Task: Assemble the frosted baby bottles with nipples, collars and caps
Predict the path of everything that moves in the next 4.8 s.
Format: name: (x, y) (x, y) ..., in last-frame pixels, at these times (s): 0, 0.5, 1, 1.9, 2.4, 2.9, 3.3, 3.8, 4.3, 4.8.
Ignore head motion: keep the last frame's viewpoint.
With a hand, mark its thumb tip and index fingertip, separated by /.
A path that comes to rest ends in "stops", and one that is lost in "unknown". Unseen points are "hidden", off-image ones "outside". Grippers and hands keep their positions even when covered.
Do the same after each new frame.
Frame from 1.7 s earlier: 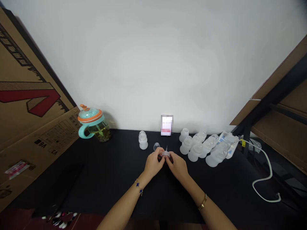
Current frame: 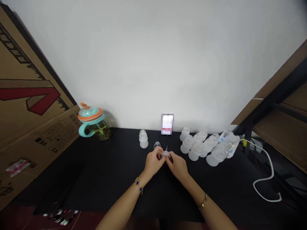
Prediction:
right hand: (166, 156)/(168, 160) (166, 155)/(168, 160) (167, 154)/(166, 155) (166, 154)/(167, 157) (166, 155)/(167, 158) (166, 155)/(168, 158) (166, 155)/(166, 154) (167, 153)/(166, 153) (167, 154)/(166, 153) (167, 154)/(167, 155)

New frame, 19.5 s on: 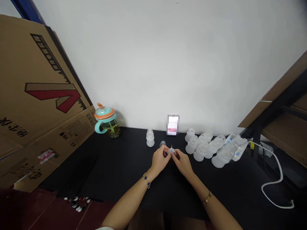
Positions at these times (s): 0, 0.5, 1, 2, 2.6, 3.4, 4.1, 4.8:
right hand: (172, 153)/(172, 155) (172, 153)/(173, 156) (172, 153)/(174, 158) (173, 153)/(173, 157) (173, 152)/(172, 153) (173, 152)/(172, 151) (170, 155)/(170, 148) (171, 153)/(172, 145)

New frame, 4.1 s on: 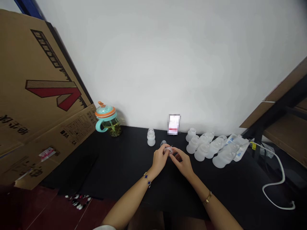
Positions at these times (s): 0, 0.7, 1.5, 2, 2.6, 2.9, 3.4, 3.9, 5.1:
frosted baby bottle body: (191, 134) (191, 134) (191, 134) (191, 134) (191, 134) (191, 134) (191, 135) (185, 132) (163, 145)
left hand: (168, 150)/(171, 148) (170, 152)/(173, 147) (172, 150)/(171, 145) (170, 154)/(169, 151) (169, 156)/(167, 152) (171, 155)/(167, 148) (173, 155)/(168, 148) (173, 153)/(169, 146) (165, 143)/(163, 141)
right hand: (171, 154)/(171, 148) (172, 153)/(173, 144) (172, 152)/(173, 145) (173, 157)/(170, 149) (177, 153)/(174, 144) (178, 144)/(180, 134) (182, 135)/(185, 131) (178, 134)/(179, 130) (169, 153)/(168, 147)

